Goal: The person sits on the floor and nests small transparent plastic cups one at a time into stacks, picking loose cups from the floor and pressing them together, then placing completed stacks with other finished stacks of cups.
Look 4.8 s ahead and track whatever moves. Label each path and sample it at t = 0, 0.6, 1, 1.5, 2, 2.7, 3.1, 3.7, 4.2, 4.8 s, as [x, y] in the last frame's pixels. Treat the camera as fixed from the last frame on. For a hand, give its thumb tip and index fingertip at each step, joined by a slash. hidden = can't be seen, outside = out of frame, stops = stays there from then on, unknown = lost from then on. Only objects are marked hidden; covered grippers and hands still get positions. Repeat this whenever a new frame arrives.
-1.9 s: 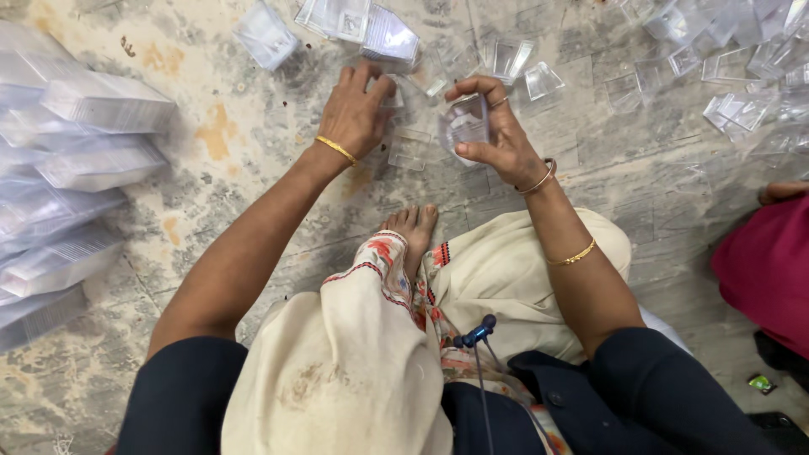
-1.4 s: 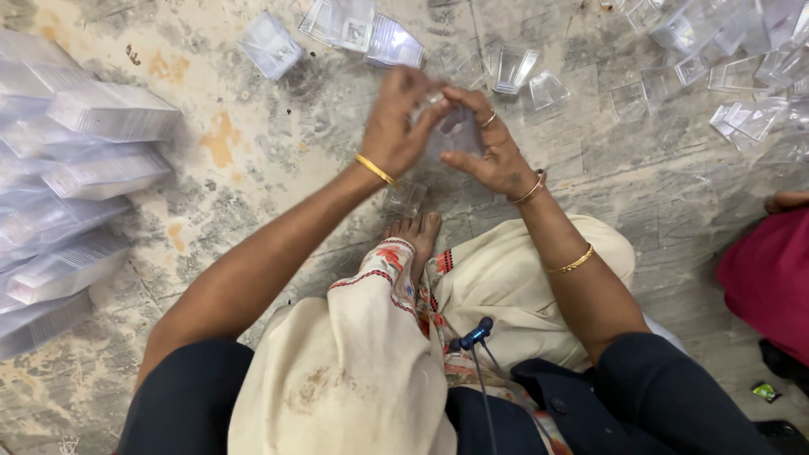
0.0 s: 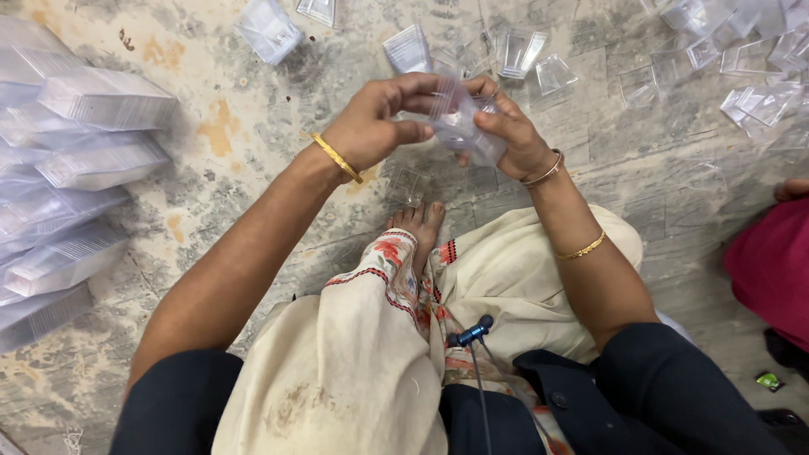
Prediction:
tall stack of clear plastic cups: [468, 126] [468, 127] [471, 127] [474, 124] [477, 127] [502, 114] [509, 118] [508, 154] [507, 136] [484, 124]
left hand: [427, 126]/[449, 87] [430, 110]/[447, 108] [421, 89]/[433, 88] [386, 45]/[392, 26] [445, 135]/[453, 123] [394, 73]/[395, 60] [193, 328]/[183, 316] outside [485, 155]/[508, 85] outside
right hand: [480, 114]/[459, 85] [488, 119]/[456, 70] [496, 112]/[466, 72] [506, 118]/[465, 72] [494, 117]/[465, 80] [534, 62]/[511, 92] [525, 66]/[502, 91] [515, 111]/[497, 117] [489, 156]/[508, 86] [479, 128]/[475, 79]

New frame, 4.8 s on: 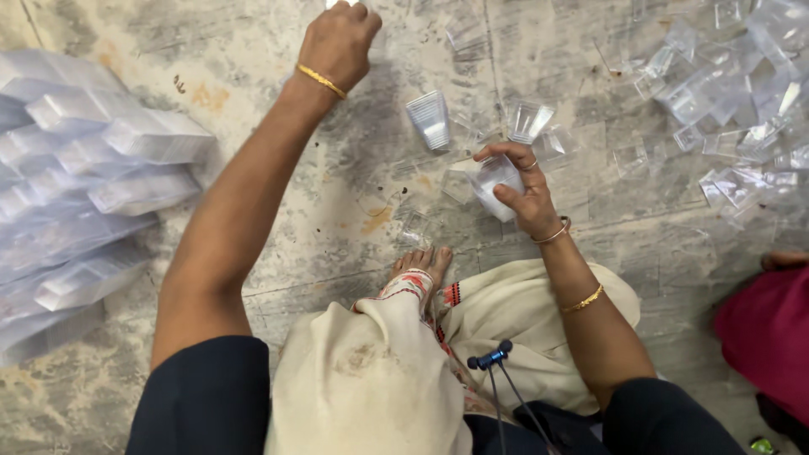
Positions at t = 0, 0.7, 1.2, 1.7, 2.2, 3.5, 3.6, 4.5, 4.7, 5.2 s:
tall stack of clear plastic cups: [497, 186] [487, 200] [484, 191] [475, 192] [475, 187] [505, 202] [512, 195] [485, 200] [517, 200] [496, 210]
short stack of clear square cups: [317, 95] [317, 95] [317, 95] [317, 95] [319, 124] [146, 402] stops
left hand: [362, 38]/[373, 30] [489, 171]/[492, 144] [418, 121]/[413, 119] [370, 113]/[348, 89] [324, 146]/[307, 128] [136, 319]/[131, 318] [233, 253]/[226, 250] [432, 143]/[443, 126] [473, 181]/[481, 164] [471, 211]/[471, 204]
right hand: [492, 190]/[491, 148] [487, 208]/[491, 153] [476, 194]/[482, 150] [476, 203]/[476, 152] [474, 192]/[471, 142] [509, 198]/[521, 144] [517, 192]/[530, 137] [494, 214]/[497, 149] [550, 196]/[527, 135] [521, 203]/[495, 157]

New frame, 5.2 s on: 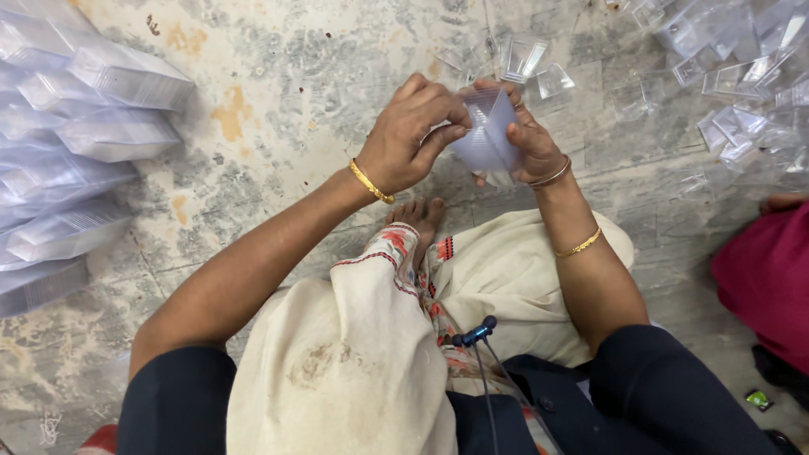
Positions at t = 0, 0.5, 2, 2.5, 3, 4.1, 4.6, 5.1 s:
tall stack of clear plastic cups: [487, 135] [494, 133] [568, 111] [573, 93] [535, 111] [544, 101] [575, 82] [570, 76]
left hand: [459, 133]/[459, 124] [337, 102]/[343, 97] [169, 198]/[156, 188] [443, 128]/[453, 124] [467, 39]/[473, 32] [452, 93]/[500, 73] [172, 190]/[128, 174] [112, 355]/[95, 353]
right hand: [513, 128]/[485, 83] [526, 118]/[487, 78] [612, 92]/[587, 56] [614, 78]/[595, 37] [565, 109]/[553, 51] [570, 74]/[531, 48] [609, 74]/[560, 28] [598, 40]/[558, 36]

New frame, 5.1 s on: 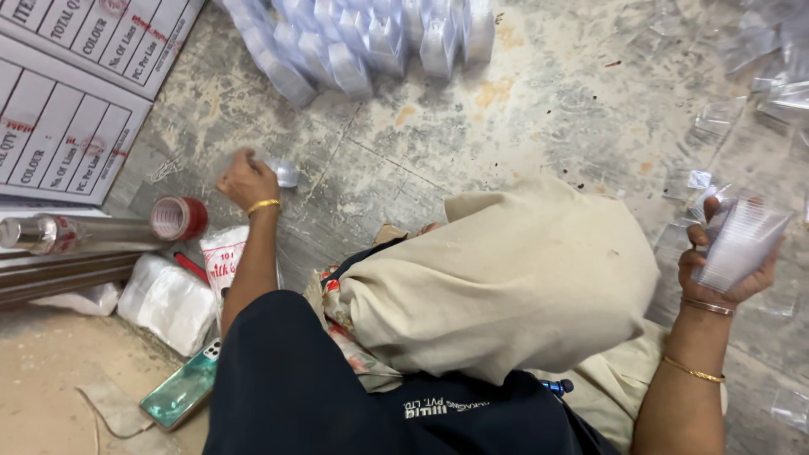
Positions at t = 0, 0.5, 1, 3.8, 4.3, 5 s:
tall stack of clear plastic cups: [742, 243] [745, 253] [761, 274] [697, 208] [694, 212] [668, 204]
left hand: [253, 154]/[249, 143] [319, 123]/[303, 104] [650, 214]/[703, 221] [743, 165]/[739, 163] unknown
right hand: [786, 233]/[757, 207] [803, 249]/[766, 215] [805, 290]/[793, 243] [704, 205]/[747, 199] [703, 211]/[736, 202] [655, 220]/[704, 188]

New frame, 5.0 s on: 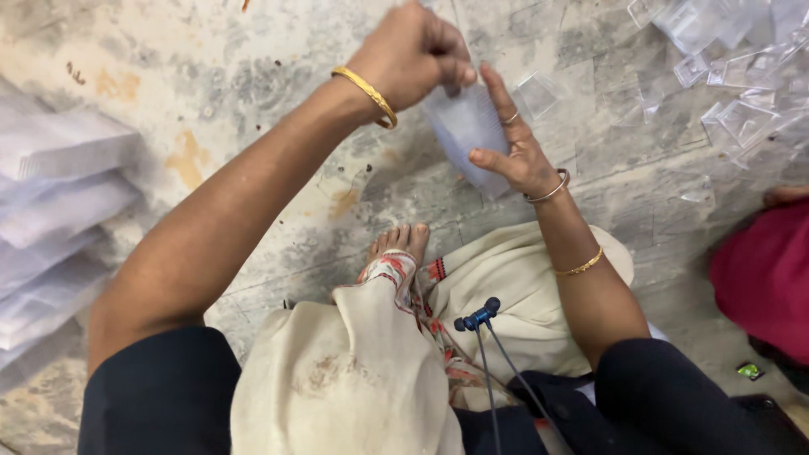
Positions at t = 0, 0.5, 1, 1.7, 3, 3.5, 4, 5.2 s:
tall stack of clear plastic cups: [471, 136] [457, 164] [459, 168] [488, 139] [438, 194] [425, 195] [427, 193] [420, 206]
left hand: [464, 77]/[458, 74] [379, 71]/[385, 74] [411, 164]/[416, 153] [276, 184]/[276, 174] [75, 266]/[49, 268] [393, 156]/[382, 124] [383, 176]/[380, 158] [384, 198]/[360, 154]
right hand: [474, 158]/[490, 74] [469, 191]/[459, 112] [478, 183]/[464, 104] [514, 151]/[496, 72] [453, 209]/[430, 135] [425, 204]/[404, 143] [427, 208]/[406, 160] [422, 210]/[411, 170]

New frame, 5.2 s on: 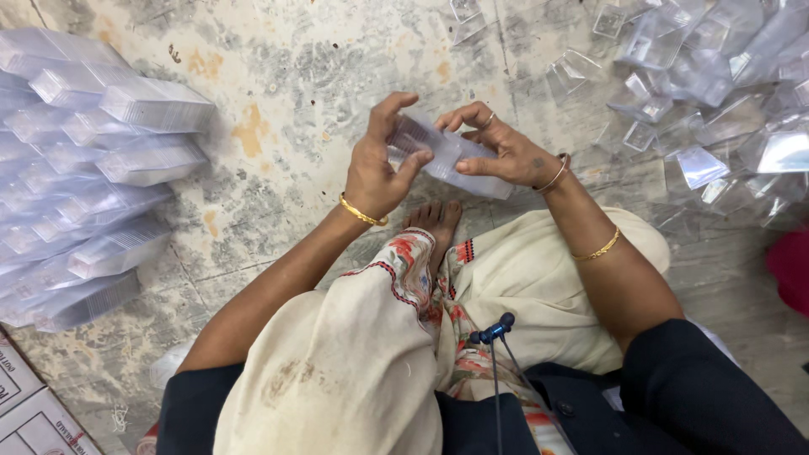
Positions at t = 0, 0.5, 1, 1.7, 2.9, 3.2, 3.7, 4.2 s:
tall stack of clear plastic cups: [458, 162] [454, 150] [445, 147] [445, 150] [426, 139] [422, 144] [272, 71] [291, 56]
small stack of clear square cups: [407, 133] [312, 78] [308, 86] [308, 86] [308, 86] [308, 86] [308, 86] hidden
left hand: [423, 152]/[403, 100] [365, 113]/[349, 87] [414, 144]/[402, 109] [423, 149]/[409, 141] [424, 146]/[394, 136] [426, 150]/[400, 122] [305, 95]/[290, 76] [319, 108]/[351, 73]
right hand: [459, 168]/[450, 128] [454, 168]/[436, 116] [454, 167]/[445, 126] [459, 149]/[461, 132] [445, 161]/[452, 123] [445, 163]/[446, 127] [455, 159]/[456, 128] [456, 161]/[457, 131]

